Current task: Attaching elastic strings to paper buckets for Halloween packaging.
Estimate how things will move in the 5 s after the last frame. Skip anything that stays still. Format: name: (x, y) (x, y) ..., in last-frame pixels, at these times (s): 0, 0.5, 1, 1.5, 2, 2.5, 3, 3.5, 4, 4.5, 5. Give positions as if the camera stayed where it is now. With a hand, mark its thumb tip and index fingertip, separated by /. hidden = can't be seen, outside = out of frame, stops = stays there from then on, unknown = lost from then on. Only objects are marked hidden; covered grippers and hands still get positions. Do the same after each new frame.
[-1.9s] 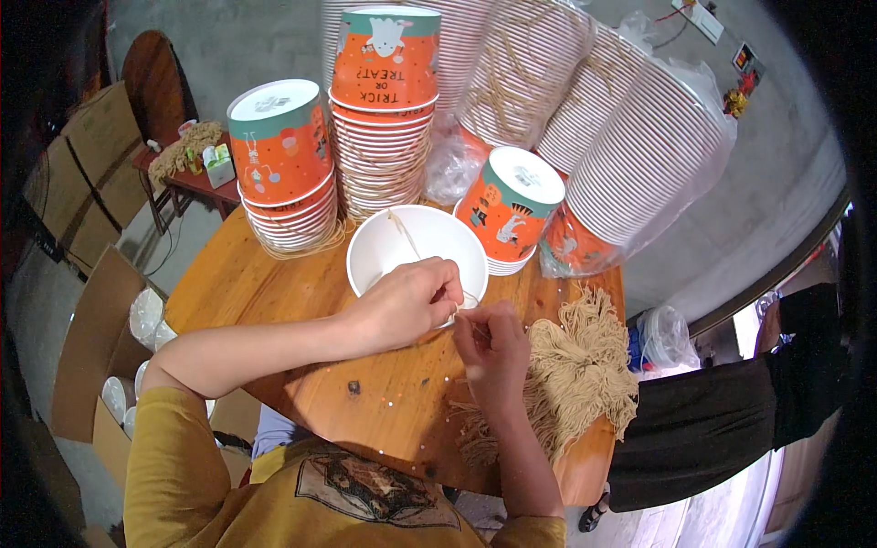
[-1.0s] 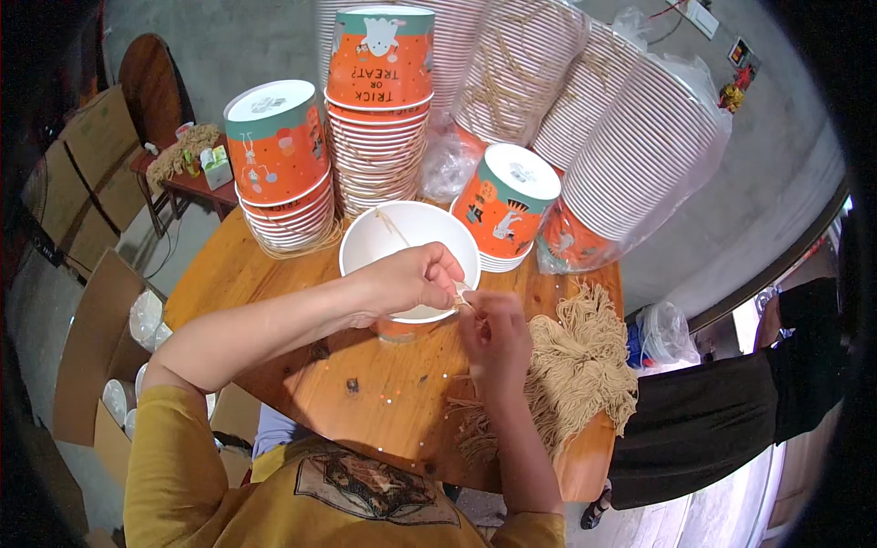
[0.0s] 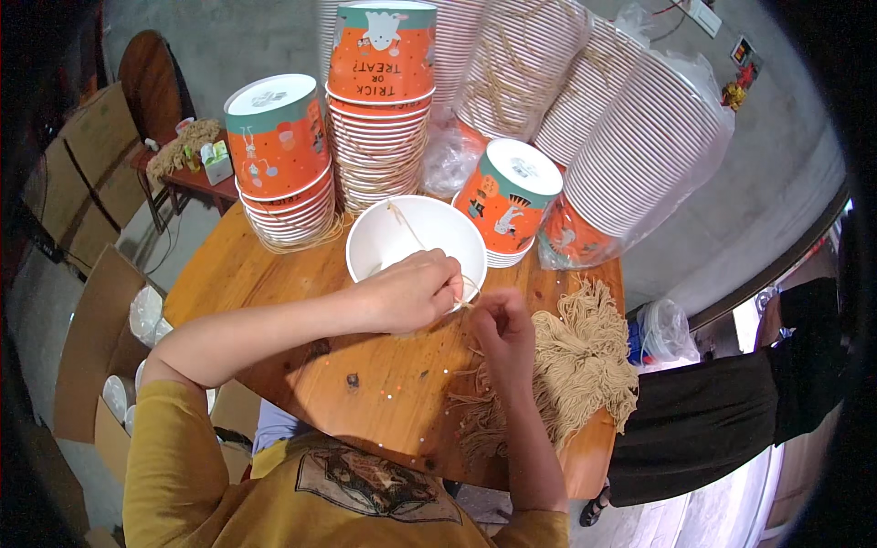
orange Halloween paper bucket: (415, 251) (415, 251) (409, 241) (435, 264) (427, 269) (425, 263) (214, 161) (280, 130) stops
orange Halloween paper bucket: (510, 196) (510, 196) (510, 196) (510, 196) (510, 196) (510, 196) (510, 196) (510, 196) (492, 185) (538, 172) (531, 268)
short stack of orange paper buckets: (503, 256) (503, 256) (503, 256) (503, 256) (503, 256) (503, 256) (503, 256) (503, 256) (473, 237) (480, 214) (486, 201)
tan elastic string: (421, 245) (420, 245) (427, 235) (436, 301) (473, 245) (471, 237) hidden hidden hidden hidden hidden
left hand: (449, 293)/(449, 292) (451, 293)/(446, 296) (445, 286)/(444, 281) (390, 319)/(400, 306) (403, 298)/(393, 299) (387, 322)/(390, 313) (210, 395)/(185, 333) (369, 500)/(419, 471) (462, 213)/(450, 198) (457, 194)/(445, 179) (436, 242)/(440, 207)
right hand: (474, 311)/(480, 308) (457, 320)/(466, 304) (464, 323)/(473, 313) (455, 294)/(458, 287) (434, 283)/(442, 283) (433, 280)/(437, 273) (318, 156)/(311, 165) (342, 178)/(348, 183) (521, 158)/(530, 157) (579, 149)/(583, 156) (581, 306)/(567, 288)

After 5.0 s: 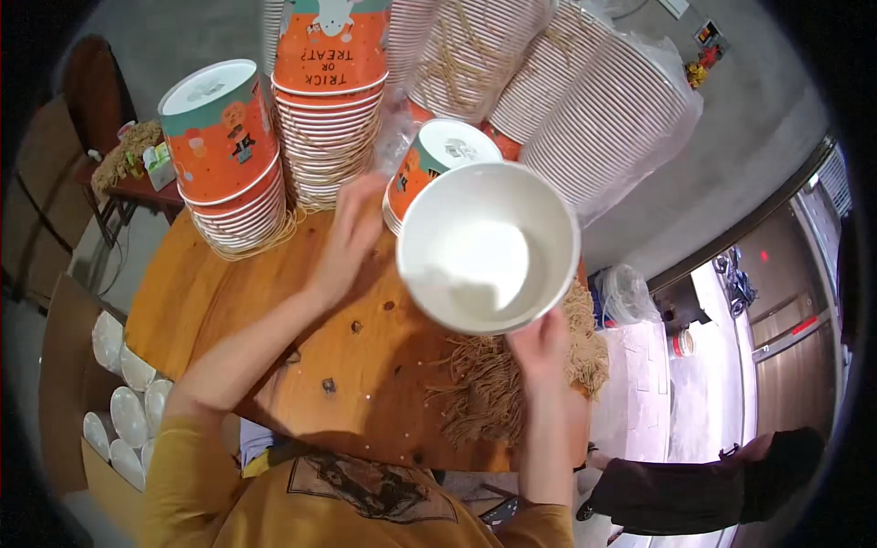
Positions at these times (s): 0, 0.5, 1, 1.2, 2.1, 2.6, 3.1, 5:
orange Halloween paper bucket: (488, 248) (334, 260) (338, 266) (330, 264) (341, 256) (337, 250) (337, 253) (355, 252)
tan elastic string: hidden hidden (393, 389) (343, 341) (397, 321) (387, 297) (384, 296) (425, 277)
left hand: (389, 234)/(389, 197) (326, 340)/(349, 315) (286, 332)/(319, 298) (327, 320)/(353, 288) (381, 324)/(382, 306) (374, 310)/(377, 280) (380, 286)/(376, 290) (411, 283)/(412, 285)
right hand: (544, 284)/(527, 266) (470, 341)/(478, 329) (297, 408)/(299, 395) (359, 351)/(359, 344) (404, 328)/(405, 329) (391, 306)/(399, 301) (390, 297)/(395, 296) (415, 293)/(424, 287)

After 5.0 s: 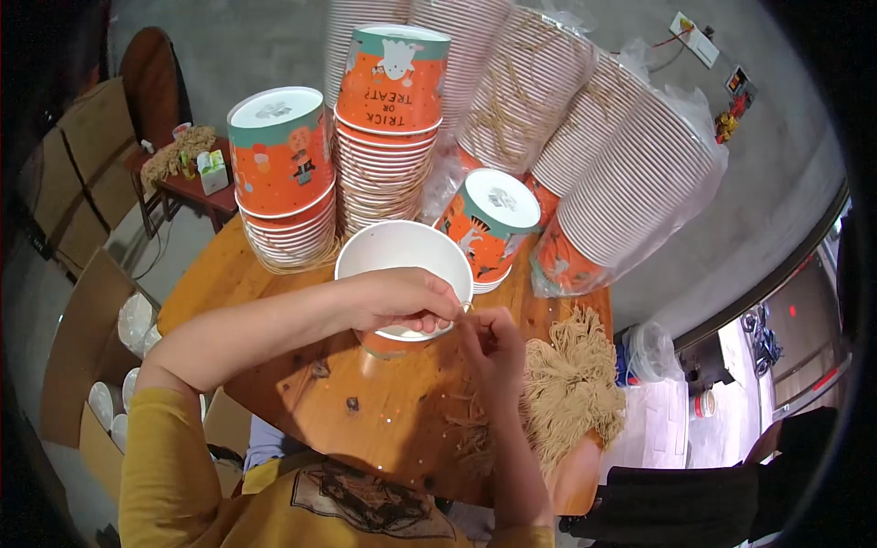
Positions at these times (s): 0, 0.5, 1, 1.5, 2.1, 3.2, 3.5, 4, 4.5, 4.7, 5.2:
orange Halloween paper bucket: (403, 281) (402, 281) (407, 270) (407, 268) (410, 266) (407, 271) (410, 270) (412, 270) (416, 269) (420, 271) (421, 274)
tan elastic string: (463, 312) (447, 320) (446, 308) (442, 312) (441, 314) (448, 313) (447, 316) (448, 316) (454, 320) stops
left hand: (450, 315)/(451, 317) (440, 318)/(447, 309) (439, 307)/(451, 292) (435, 311)/(435, 301) (433, 307)/(429, 305) (441, 310)/(443, 278) (446, 312)/(447, 275) (443, 312)/(441, 277) (445, 317)/(455, 285) stops
right hand: (452, 326)/(461, 322) (449, 334)/(452, 330) (448, 316)/(455, 310) (445, 314)/(453, 317) (441, 318)/(456, 324) (454, 320)/(466, 310) (455, 323)/(464, 314) (457, 320)/(463, 314) (462, 317)/(461, 322) stops

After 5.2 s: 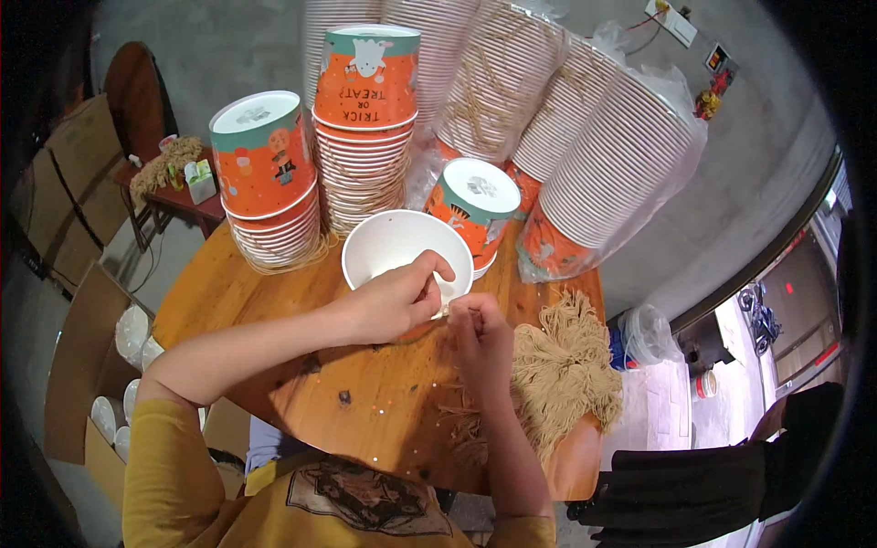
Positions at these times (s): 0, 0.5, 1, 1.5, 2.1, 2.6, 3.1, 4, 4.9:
orange Halloween paper bucket: (407, 264) (408, 261) (408, 264) (405, 262) (406, 261) (409, 259) (408, 262) (406, 272) (424, 288)
tan elastic string: (447, 311) (453, 311) (444, 311) (442, 316) (440, 312) (420, 319) (420, 315) hidden (386, 298)
left hand: (436, 303)/(442, 280) (435, 299)/(443, 284) (428, 308)/(434, 301) (420, 308)/(426, 296) (422, 313)/(413, 310) (416, 311)/(407, 307) (398, 319)/(400, 307) (384, 303)/(376, 295) (369, 312)/(362, 303)
right hand: (456, 308)/(456, 309) (469, 309)/(463, 315) (462, 302)/(460, 309) (461, 311)/(459, 315) (456, 305)/(452, 312) (430, 323)/(441, 321) (440, 325)/(447, 317) (396, 294)/(407, 297) (388, 297)/(399, 295)

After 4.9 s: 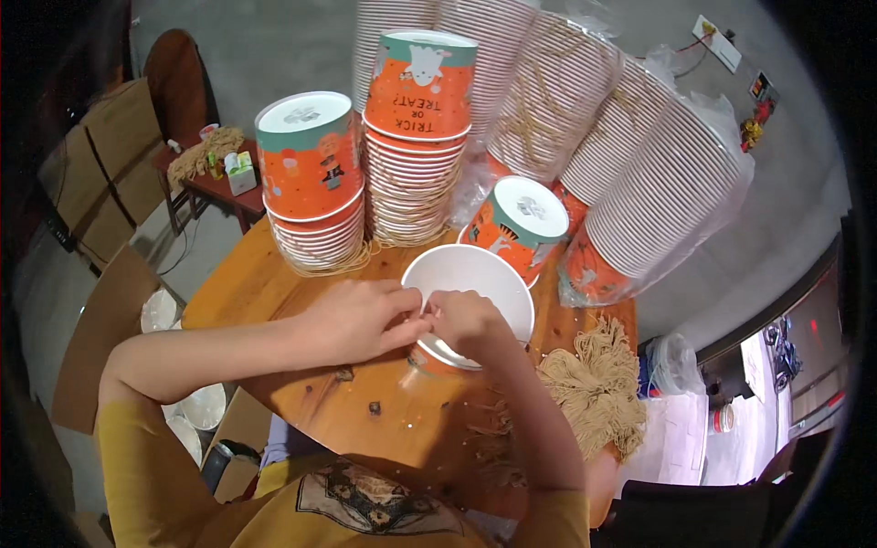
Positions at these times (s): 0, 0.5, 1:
orange Halloween paper bucket: (466, 307) (416, 313) (425, 306)
tan elastic string: (426, 314) (494, 280) (498, 297)
left hand: (410, 328)/(403, 318) (403, 252)/(419, 241) (459, 384)/(460, 381)
right hand: (428, 312)/(439, 310) (579, 280)/(568, 269) (560, 285)/(548, 265)

